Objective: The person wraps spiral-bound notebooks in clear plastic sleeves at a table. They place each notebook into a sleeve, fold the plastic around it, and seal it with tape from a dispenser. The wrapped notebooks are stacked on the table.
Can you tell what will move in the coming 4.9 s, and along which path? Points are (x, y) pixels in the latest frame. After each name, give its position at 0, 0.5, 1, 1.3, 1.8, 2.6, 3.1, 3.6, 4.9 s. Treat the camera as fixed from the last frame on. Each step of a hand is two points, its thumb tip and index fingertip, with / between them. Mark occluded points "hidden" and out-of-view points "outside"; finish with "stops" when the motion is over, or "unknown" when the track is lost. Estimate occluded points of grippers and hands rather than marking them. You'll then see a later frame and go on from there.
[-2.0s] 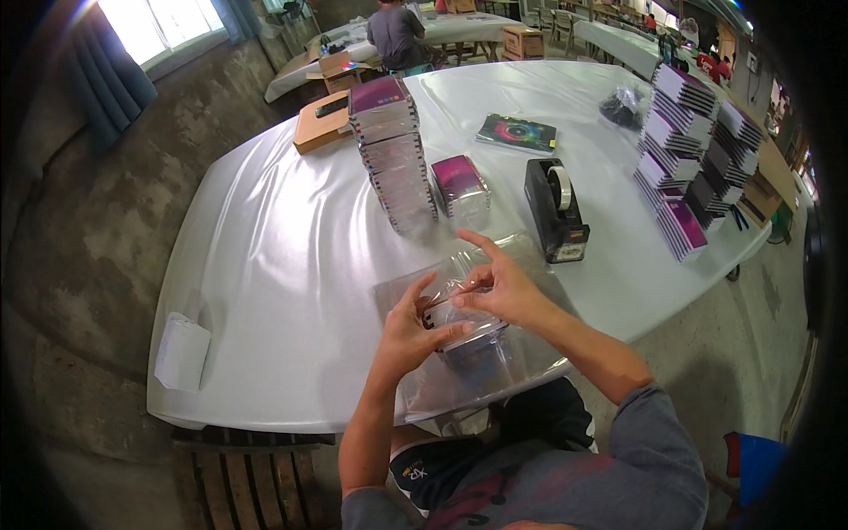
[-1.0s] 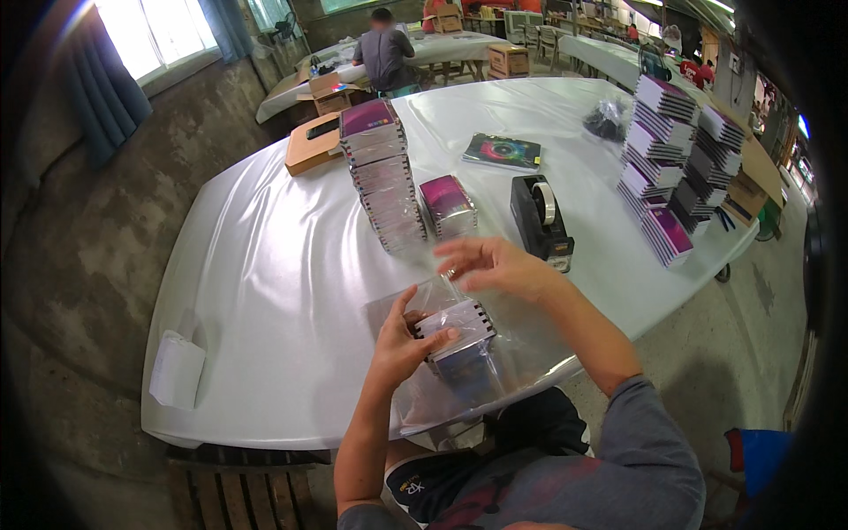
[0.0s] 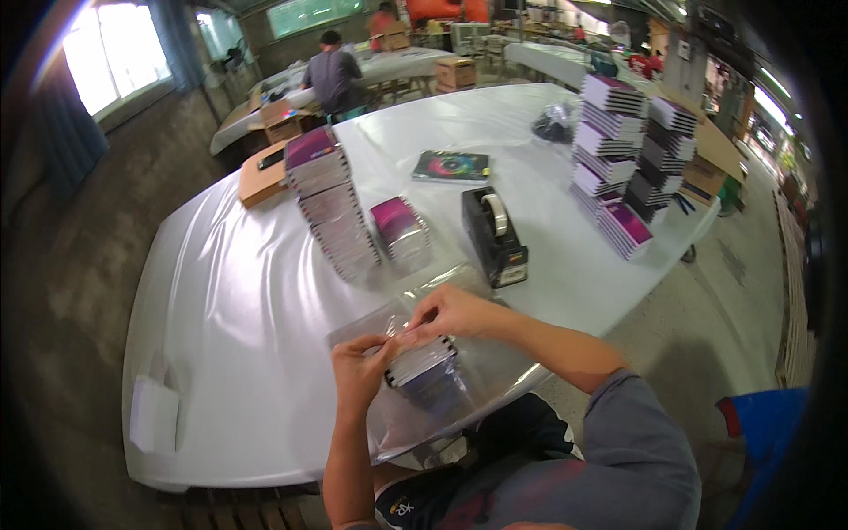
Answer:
left hand: (397, 341)/(392, 339) (408, 355)/(362, 304) (413, 382)/(415, 357) (417, 379)/(421, 356) (416, 380)/(420, 356) (416, 383)/(421, 356) (419, 382)/(421, 356) (424, 382)/(395, 344) (386, 370)/(328, 332)
right hand: (411, 342)/(412, 334) (413, 344)/(409, 336) (461, 345)/(444, 337) (519, 250)/(525, 248) (512, 236)/(507, 244) (532, 279)/(533, 281) (478, 328)/(470, 336) (429, 359)/(424, 375) (437, 389)/(402, 341)

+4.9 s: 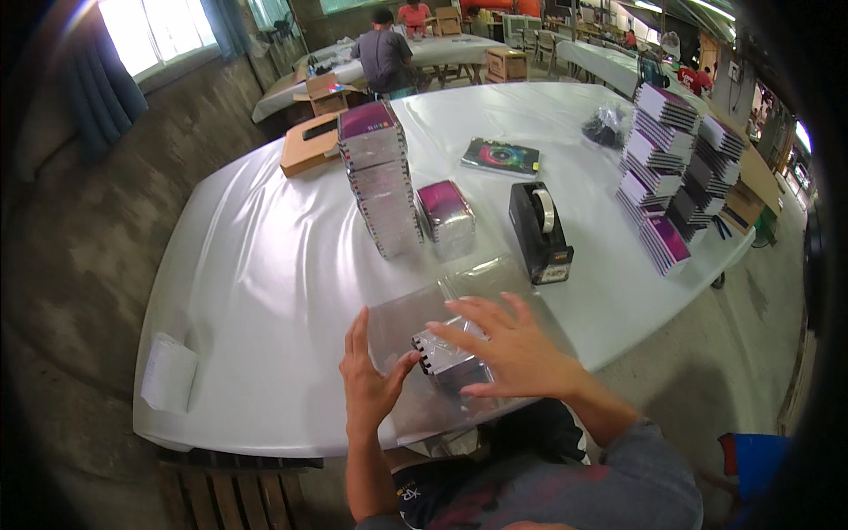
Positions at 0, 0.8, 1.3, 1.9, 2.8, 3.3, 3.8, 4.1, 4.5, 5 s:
plastic-wrapped bundle of purple spiral notebooks: (452, 356) (457, 161) (443, 185) (449, 190) (438, 189) stops
bundle of spiral notebooks with purple and blue covers: (665, 245) (665, 245) (665, 245) (665, 245) (665, 245) (658, 250) (650, 250) (640, 244) (638, 259) (482, 350)
left hand: (419, 353)/(364, 308) (417, 370)/(397, 347) (416, 370)/(396, 347) (415, 371)/(395, 348) (401, 374)/(384, 348) (485, 326)/(490, 289) (612, 350)/(626, 320) (592, 352)/(604, 321) (557, 342)/(589, 310) (484, 367)/(459, 333)
right hand: (468, 379)/(443, 326) (471, 168)/(466, 142) (456, 225)/(444, 189) (450, 229)/(470, 195) (629, 232)/(665, 198) (671, 239)/(670, 256) (653, 250)/(660, 262) (642, 246)/(655, 248) (649, 268)/(647, 252) (596, 384)/(543, 267)

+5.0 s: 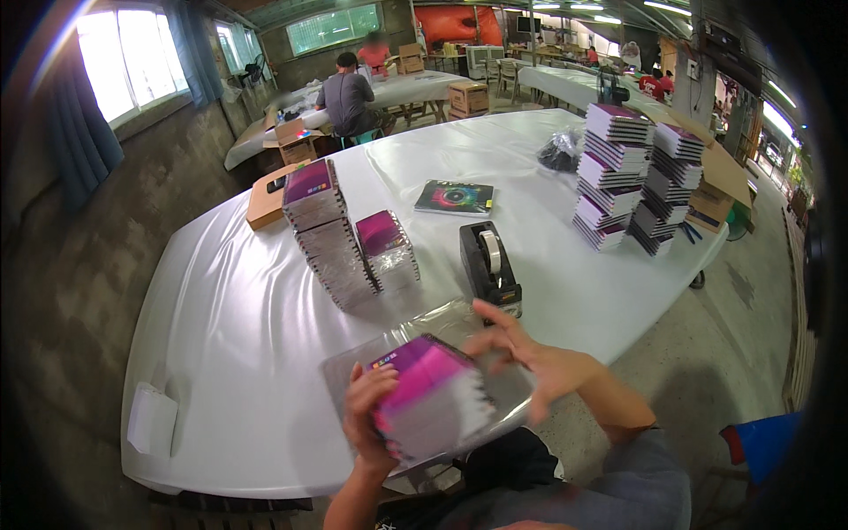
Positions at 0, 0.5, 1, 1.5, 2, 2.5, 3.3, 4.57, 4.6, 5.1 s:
bundle of spiral notebooks with purple and blue covers: (428, 395) (412, 385) (417, 385) (412, 374) (425, 379) (422, 379) (420, 379) (411, 381) (410, 380) (419, 378)
clear plastic wrapping sheet: (424, 371) (424, 371) (424, 371) (424, 371) (424, 371) (417, 392) (404, 392) (414, 393) (413, 392) (418, 387)
left hand: (426, 412)/(394, 383) (435, 418)/(367, 367) (440, 402)/(378, 373) (425, 382)/(384, 367) (398, 422)/(365, 406) (396, 422)/(365, 406) (384, 426)/(354, 380) (413, 403)/(395, 361) (410, 402)/(395, 365) (425, 414)/(411, 373)
right hand: (531, 425)/(475, 314) (409, 417)/(412, 343) (418, 414)/(421, 364) (409, 403)/(412, 355) (412, 392)/(420, 380) (409, 394)/(413, 380) (409, 390)/(414, 379) (413, 381)/(435, 342) (413, 381)/(434, 342) (479, 382)/(502, 348)

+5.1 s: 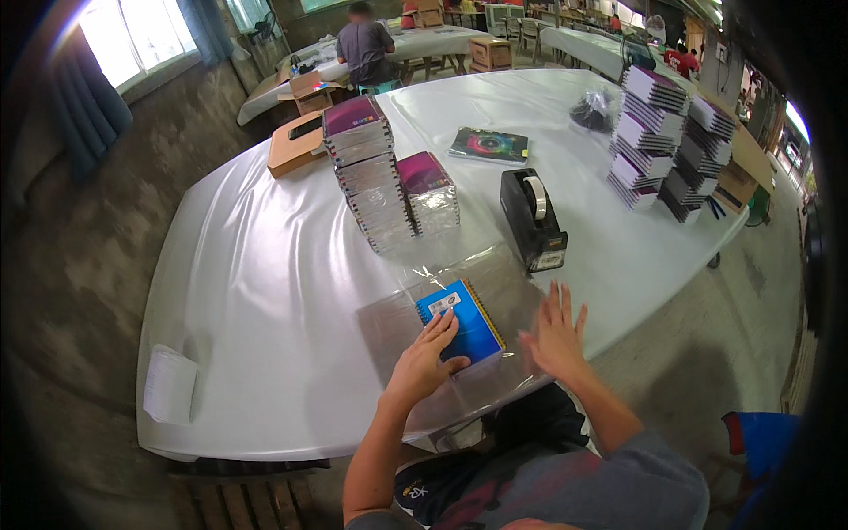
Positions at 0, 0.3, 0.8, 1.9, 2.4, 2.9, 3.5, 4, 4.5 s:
left hand: (469, 363)/(454, 319) (471, 364)/(456, 320) (470, 361)/(476, 306) (467, 362)/(456, 300) (472, 360)/(441, 313) (488, 359)/(464, 307) (494, 358)/(452, 296) (458, 337)/(449, 308) (459, 339)/(442, 303)
right hand: (521, 331)/(544, 298) (517, 347)/(521, 315) (487, 322)/(485, 262) (451, 246)/(439, 192) (483, 330)/(461, 319) (473, 329)/(466, 319) (466, 338)/(449, 328) (464, 342)/(408, 288) (557, 226)/(563, 230)

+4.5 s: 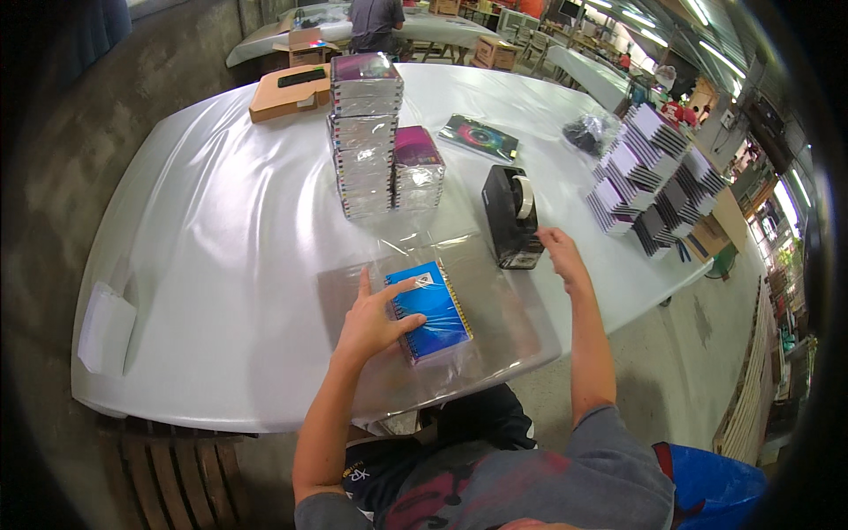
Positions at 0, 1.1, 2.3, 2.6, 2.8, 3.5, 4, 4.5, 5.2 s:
left hand: (422, 323)/(409, 282) (426, 322)/(413, 283) (450, 337)/(373, 285) (460, 353)/(368, 291) (453, 348)/(368, 296) (408, 349)/(432, 327) (401, 300)/(395, 258) (373, 240)/(367, 207) (422, 383)/(433, 321)
right hand: (536, 229)/(538, 235) (547, 262)/(553, 264) (432, 314)/(447, 252) (424, 345)/(448, 256) (419, 343)/(441, 255) (458, 336)/(463, 298) (446, 330)/(432, 319) (447, 331)/(433, 319) (534, 231)/(533, 236)

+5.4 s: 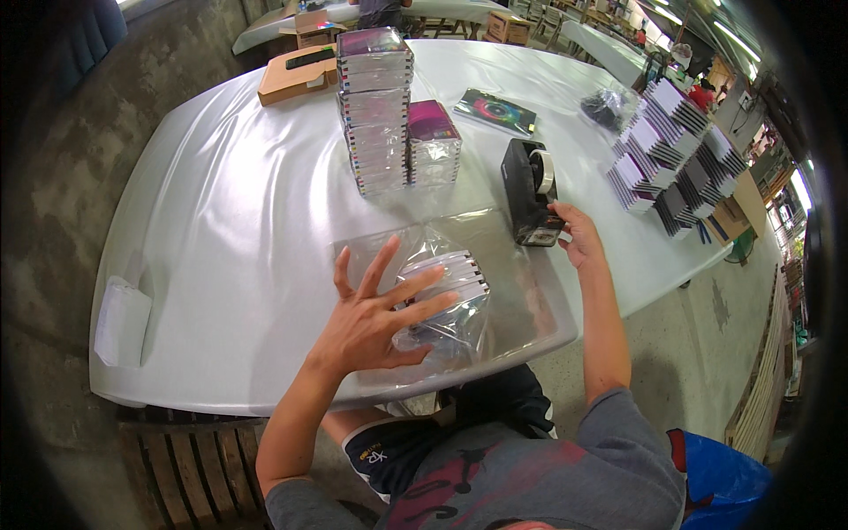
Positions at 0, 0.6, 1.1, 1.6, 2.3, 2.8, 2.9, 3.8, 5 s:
left hand: (427, 349)/(453, 300) (416, 356)/(453, 302) (408, 367)/(456, 313) (423, 333)/(448, 310) (439, 284)/(403, 240) (432, 274)/(429, 262) (429, 272)/(429, 252) (446, 311)/(448, 284) (442, 314)/(445, 285)
right hand: (556, 202)/(550, 207) (562, 237)/(571, 238) (456, 282)/(427, 197) (492, 285)/(455, 233) (443, 269)/(442, 244) (441, 269)/(440, 260) (443, 266)/(442, 259) (518, 234)/(585, 198) (595, 226)/(592, 232)

